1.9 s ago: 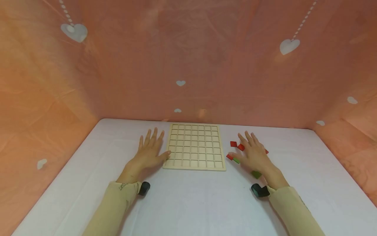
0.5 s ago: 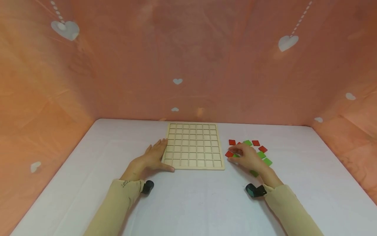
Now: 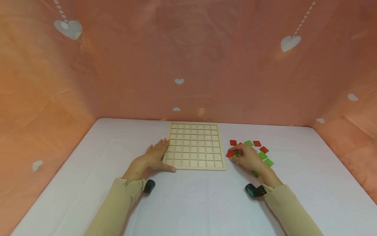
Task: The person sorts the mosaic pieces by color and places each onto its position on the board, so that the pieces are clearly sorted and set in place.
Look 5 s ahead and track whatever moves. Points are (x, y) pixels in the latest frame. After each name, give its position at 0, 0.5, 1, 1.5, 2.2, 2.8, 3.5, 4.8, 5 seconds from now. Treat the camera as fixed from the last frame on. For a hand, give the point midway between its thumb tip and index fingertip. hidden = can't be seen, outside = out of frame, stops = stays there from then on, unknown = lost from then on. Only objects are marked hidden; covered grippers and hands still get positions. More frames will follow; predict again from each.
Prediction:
red square tile: (230, 154) (231, 151) (227, 147) (221, 145) (213, 142) (204, 139) (193, 138) (179, 136) (178, 136)
right hand: (227, 155) (229, 152) (225, 147) (218, 146) (209, 144) (200, 140) (190, 139) (175, 137) (175, 137)

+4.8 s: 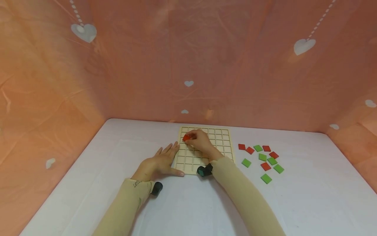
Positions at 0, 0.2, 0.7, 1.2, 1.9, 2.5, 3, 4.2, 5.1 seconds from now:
right hand: (183, 138) (183, 139) (180, 140) (180, 140) (184, 140) (194, 139) (201, 138) (219, 138) (233, 142)

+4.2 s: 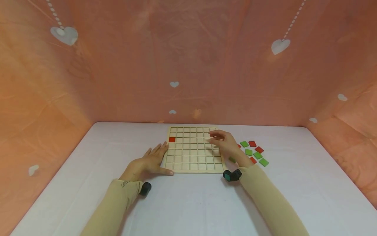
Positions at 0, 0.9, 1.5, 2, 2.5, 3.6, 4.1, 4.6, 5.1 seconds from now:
red square tile: (229, 144) (229, 144) (229, 144) (229, 144) (229, 143) (224, 137) (216, 137) (208, 137) (201, 138)
right hand: (207, 137) (221, 140) (225, 142) (226, 143) (225, 144) (220, 137) (212, 137) (204, 137) (197, 137)

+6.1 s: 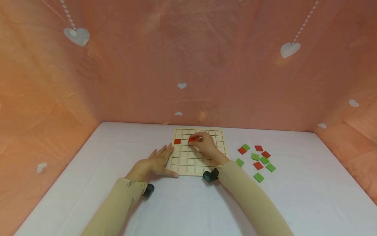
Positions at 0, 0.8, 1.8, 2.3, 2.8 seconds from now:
red square tile: (192, 140) (186, 141) stops

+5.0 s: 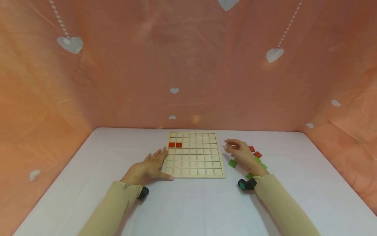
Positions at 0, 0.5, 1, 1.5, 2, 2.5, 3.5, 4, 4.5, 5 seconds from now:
red square tile: (235, 152) (235, 152) (235, 152) (234, 152) (233, 151) (232, 149) (219, 147) (213, 147) (206, 147) (199, 146)
right hand: (223, 145) (228, 146) (231, 150) (230, 153) (231, 152) (228, 149) (216, 147) (209, 147) (202, 147) (195, 147)

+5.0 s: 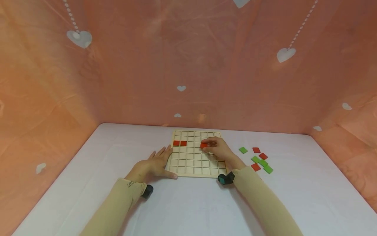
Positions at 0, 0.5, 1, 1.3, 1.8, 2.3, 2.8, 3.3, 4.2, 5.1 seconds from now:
red square tile: (204, 146) (196, 143) (192, 143) stops
right hand: (200, 146) (192, 144) (188, 143) (188, 143) (187, 144) (191, 143) (194, 142) (202, 143) (214, 144) (230, 144)

